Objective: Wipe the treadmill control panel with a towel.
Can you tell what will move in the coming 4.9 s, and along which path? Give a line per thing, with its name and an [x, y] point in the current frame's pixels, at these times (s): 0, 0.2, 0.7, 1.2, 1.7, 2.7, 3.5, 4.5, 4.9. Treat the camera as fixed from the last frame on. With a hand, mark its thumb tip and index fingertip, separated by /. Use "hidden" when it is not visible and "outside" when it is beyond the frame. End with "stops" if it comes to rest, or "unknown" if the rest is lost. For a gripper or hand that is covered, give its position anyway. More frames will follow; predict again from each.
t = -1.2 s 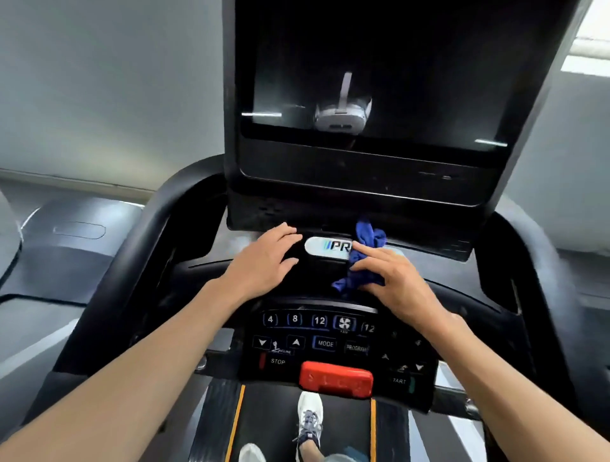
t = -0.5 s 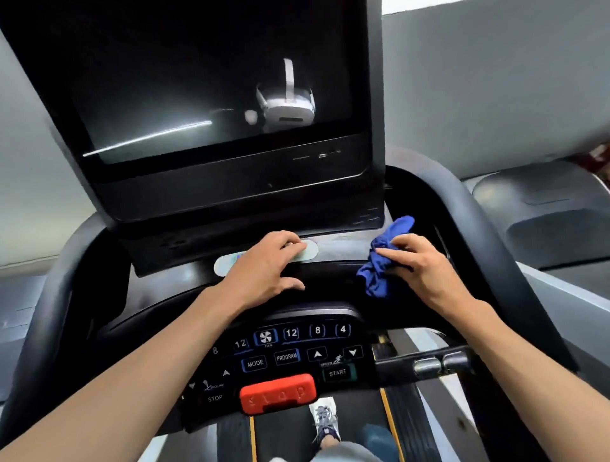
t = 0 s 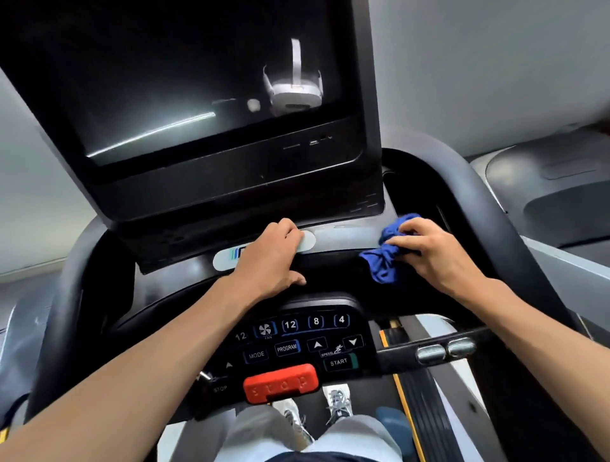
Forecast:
blue towel: [389, 250] [345, 243] [389, 256] [413, 258] [436, 266] [394, 249] [216, 253] [202, 183] [212, 178]
left hand: [307, 280]/[299, 236] [306, 279]/[299, 237] [305, 277]/[323, 236] [340, 271]/[351, 234] [346, 272]/[370, 228] [305, 277]/[312, 231] [196, 297]/[182, 263] [183, 240]/[147, 196] [185, 249]/[158, 207]
right hand: [397, 260]/[390, 246] [349, 257]/[341, 249] [395, 264]/[396, 244] [416, 268]/[427, 257] [417, 271]/[448, 268] [389, 244]/[393, 249] [220, 251]/[220, 252] [199, 196]/[207, 198] [215, 185]/[216, 183]

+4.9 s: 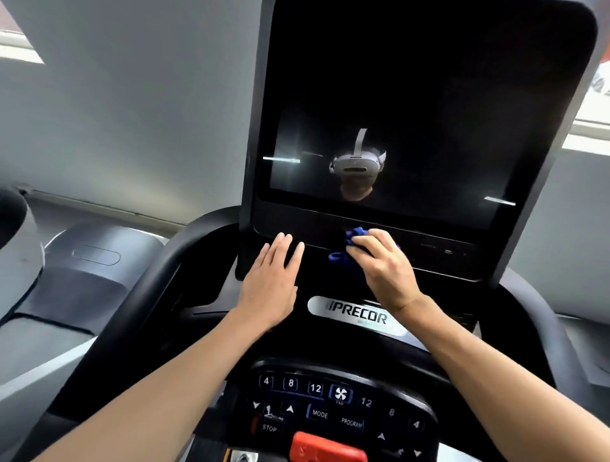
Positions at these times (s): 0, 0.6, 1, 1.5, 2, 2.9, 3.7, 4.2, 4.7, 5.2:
blue towel: [355, 240] [295, 221] [328, 226] [304, 206] [329, 250] [235, 382] outside outside outside outside
left hand: [296, 282]/[297, 239] [254, 273]/[252, 232] [269, 263]/[268, 220] [259, 276]/[255, 233] [258, 287]/[249, 260] [221, 349]/[234, 347] outside outside outside outside
right hand: [356, 247]/[353, 244] [297, 230]/[294, 223] [334, 236]/[332, 219] [300, 221]/[299, 218] [332, 265]/[326, 262] [274, 361]/[267, 370] outside outside outside outside

